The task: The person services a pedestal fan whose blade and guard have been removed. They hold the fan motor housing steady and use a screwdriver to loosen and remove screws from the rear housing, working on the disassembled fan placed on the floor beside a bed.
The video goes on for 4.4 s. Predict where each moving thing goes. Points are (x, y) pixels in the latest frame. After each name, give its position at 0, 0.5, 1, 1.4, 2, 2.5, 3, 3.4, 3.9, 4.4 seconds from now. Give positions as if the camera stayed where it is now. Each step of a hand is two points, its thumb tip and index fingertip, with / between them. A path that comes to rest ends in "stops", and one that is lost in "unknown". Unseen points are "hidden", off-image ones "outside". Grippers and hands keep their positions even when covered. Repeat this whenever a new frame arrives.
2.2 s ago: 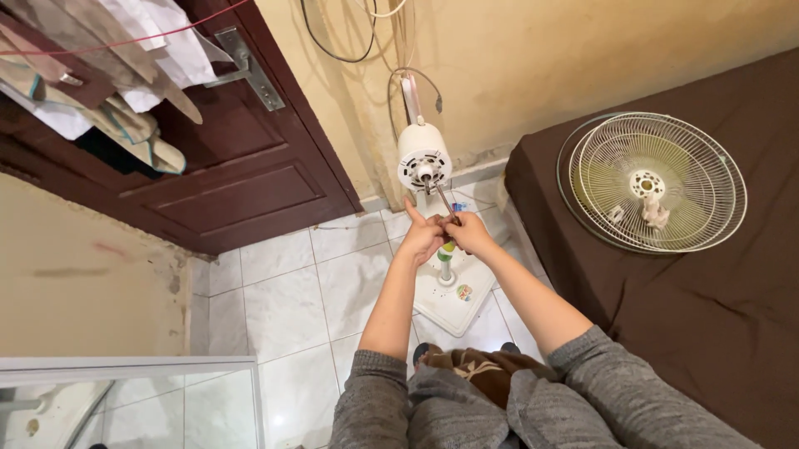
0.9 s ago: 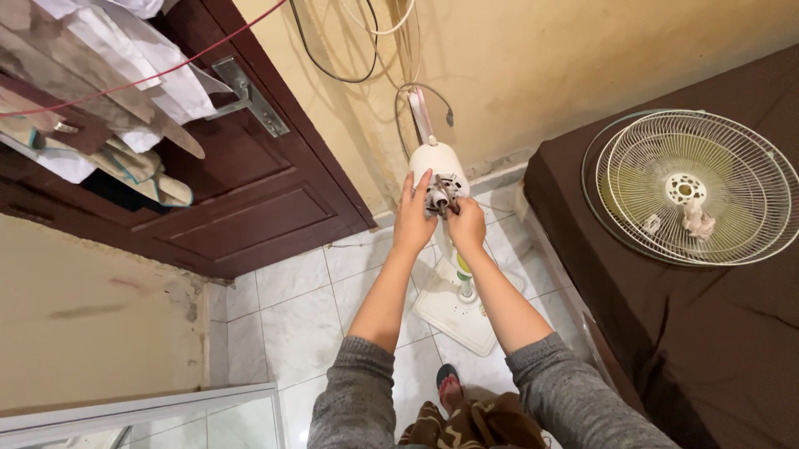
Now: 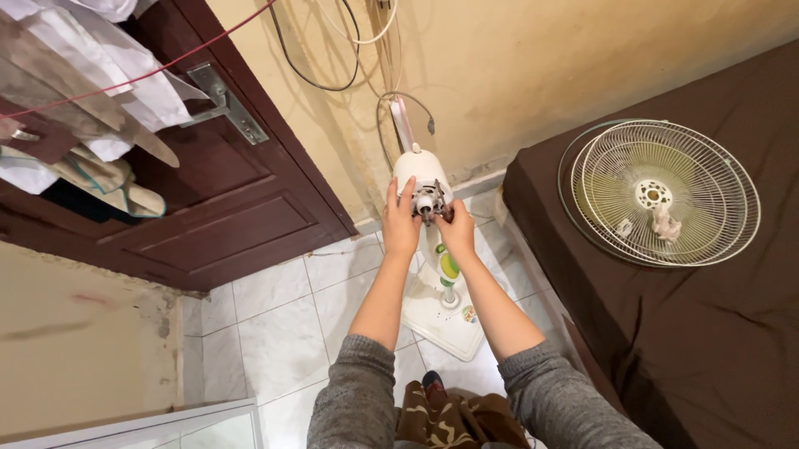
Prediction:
screwdriver with brown handle: (446, 212) (441, 244) (444, 240) (444, 240) (443, 238) (440, 232) (440, 243) stops
left hand: (417, 222)/(411, 179) (421, 220)/(411, 178) (423, 216)/(413, 177) (425, 216)/(414, 177) (425, 216)/(414, 176) (421, 217)/(413, 176) (421, 216)/(412, 175) (426, 223)/(431, 228) (435, 214)/(443, 215) (432, 216)/(436, 215)
right hand: (431, 214)/(448, 214) (441, 256)/(441, 238) (444, 251)/(443, 231) (444, 250)/(443, 231) (445, 249)/(442, 229) (445, 252)/(441, 232) (440, 235)/(437, 233) (438, 227)/(434, 232) (432, 242)/(435, 235) (437, 247)/(440, 246)

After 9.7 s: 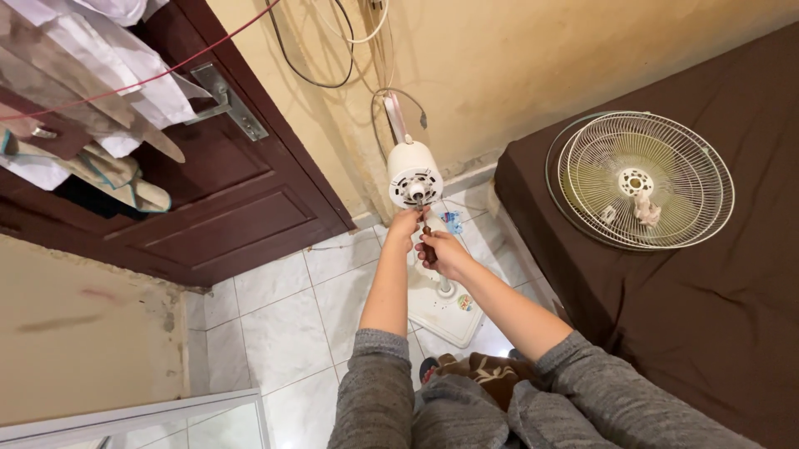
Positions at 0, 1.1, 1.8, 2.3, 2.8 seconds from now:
screwdriver with brown handle: (426, 233) (423, 213) (427, 218) (433, 226) (433, 218)
left hand: (426, 205)/(432, 204) (419, 217)/(417, 162) (423, 222)/(410, 166) (422, 215)/(409, 166) (429, 216)/(412, 166)
right hand: (421, 234)/(420, 237) (428, 226)/(422, 215) (427, 227)/(426, 218) (427, 210)/(424, 209) (436, 234)/(433, 211)

